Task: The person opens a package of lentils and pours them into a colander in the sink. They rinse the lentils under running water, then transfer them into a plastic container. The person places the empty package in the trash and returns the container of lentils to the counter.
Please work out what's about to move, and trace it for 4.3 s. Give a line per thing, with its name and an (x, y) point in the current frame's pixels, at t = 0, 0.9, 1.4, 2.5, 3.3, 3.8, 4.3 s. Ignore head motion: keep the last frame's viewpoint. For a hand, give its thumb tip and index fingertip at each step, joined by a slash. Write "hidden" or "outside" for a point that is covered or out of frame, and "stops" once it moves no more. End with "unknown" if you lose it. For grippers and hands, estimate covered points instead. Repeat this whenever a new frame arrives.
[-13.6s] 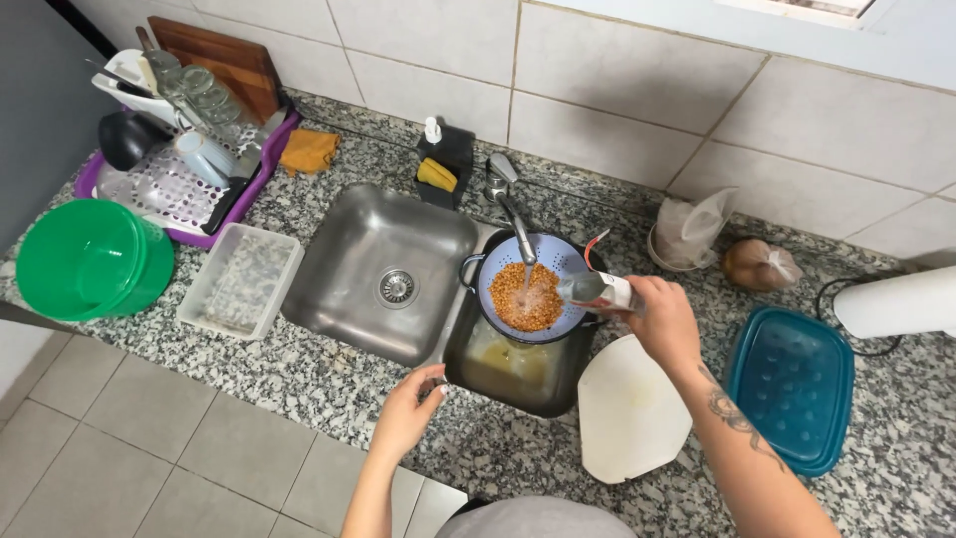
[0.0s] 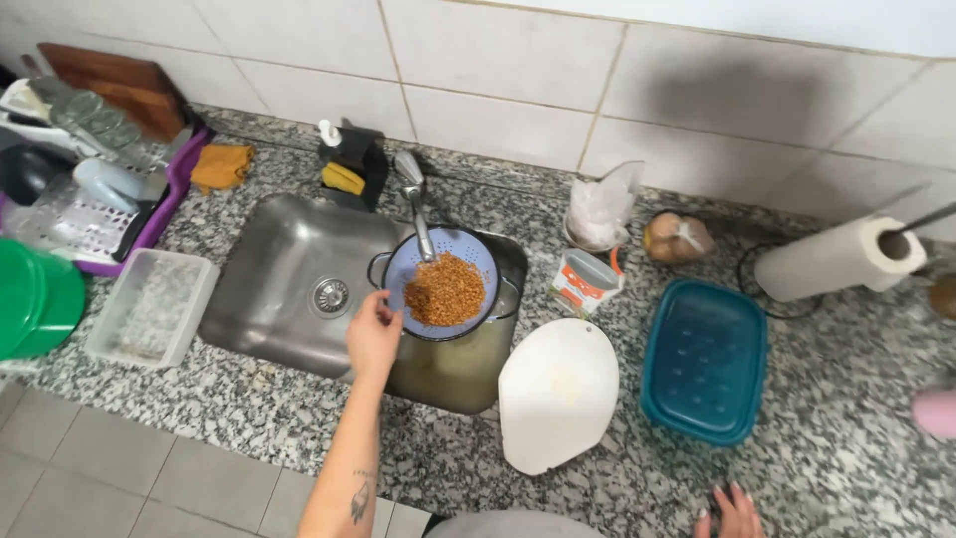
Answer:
lentil carton package: (587, 281) (587, 281) (824, 484) outside outside hidden hidden
left hand: (397, 315)/(389, 295) (545, 299)/(561, 263) (832, 502)/(831, 508) outside outside outside outside
right hand: (705, 504)/(719, 487) outside/(652, 535) outside outside outside unknown

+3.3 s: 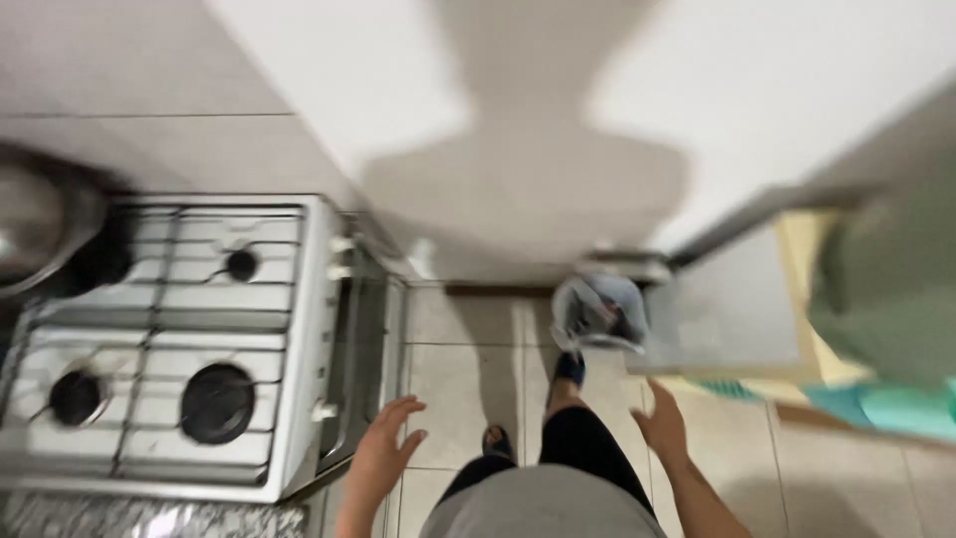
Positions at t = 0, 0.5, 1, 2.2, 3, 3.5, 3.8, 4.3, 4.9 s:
left hand: (421, 434)/(423, 409) outside outside outside outside outside outside outside unknown

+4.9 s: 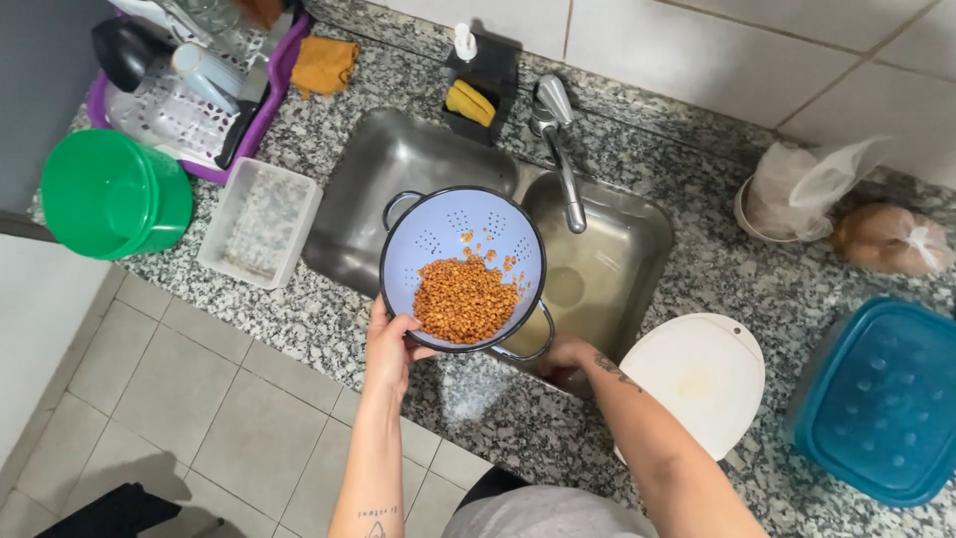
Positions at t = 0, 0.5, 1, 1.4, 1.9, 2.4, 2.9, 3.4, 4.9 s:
light blue colander with lentils: (462, 267) (470, 281) (489, 295) (493, 291) (482, 284) (455, 280) (455, 292) (497, 286) (568, 267)
left hand: (418, 321)/(397, 286) (428, 327)/(406, 290) (447, 335)/(427, 297) (452, 332)/(431, 291) (436, 331)/(414, 293) (411, 332)/(384, 294) (409, 340)/(387, 303) (450, 330)/(426, 292) (548, 323)/(526, 302)
right hand: (541, 380)/(542, 369) (528, 367)/(531, 360) (532, 296)/(524, 280) (530, 294)/(526, 293) (587, 327)/(584, 332) (560, 348)/(561, 354) (558, 341)/(553, 338) (602, 272)/(591, 253) (656, 260)/(645, 240)

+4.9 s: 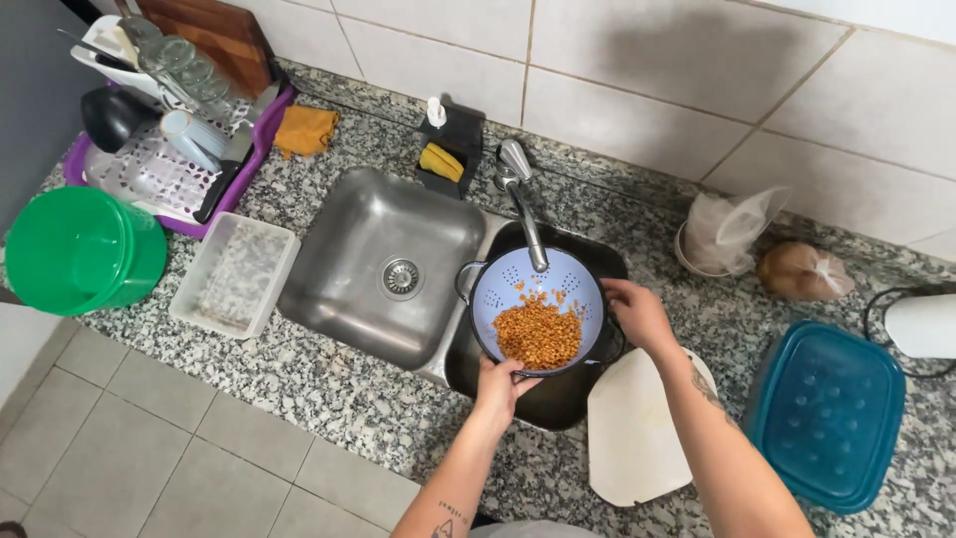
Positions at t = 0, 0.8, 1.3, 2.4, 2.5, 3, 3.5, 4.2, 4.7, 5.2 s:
teal plastic lid: (829, 415) (829, 415) (829, 415) (829, 415) (829, 415) (829, 415) outside outside stops
clear plastic container with brown lentils: (823, 420) (823, 420) (823, 420) (823, 420) (823, 420) (823, 420) (920, 501) outside outside outside
left hand: (520, 364)/(498, 345) (511, 367)/(489, 354) (500, 405)/(482, 351) outside outside (842, 503)/(869, 452) outside outside/(843, 504) outside/(845, 524) (749, 526)/(729, 482)
right hand: (614, 298)/(603, 282) (641, 311)/(631, 294) (607, 414)/(589, 409) outside outside outside outside outside outside outside

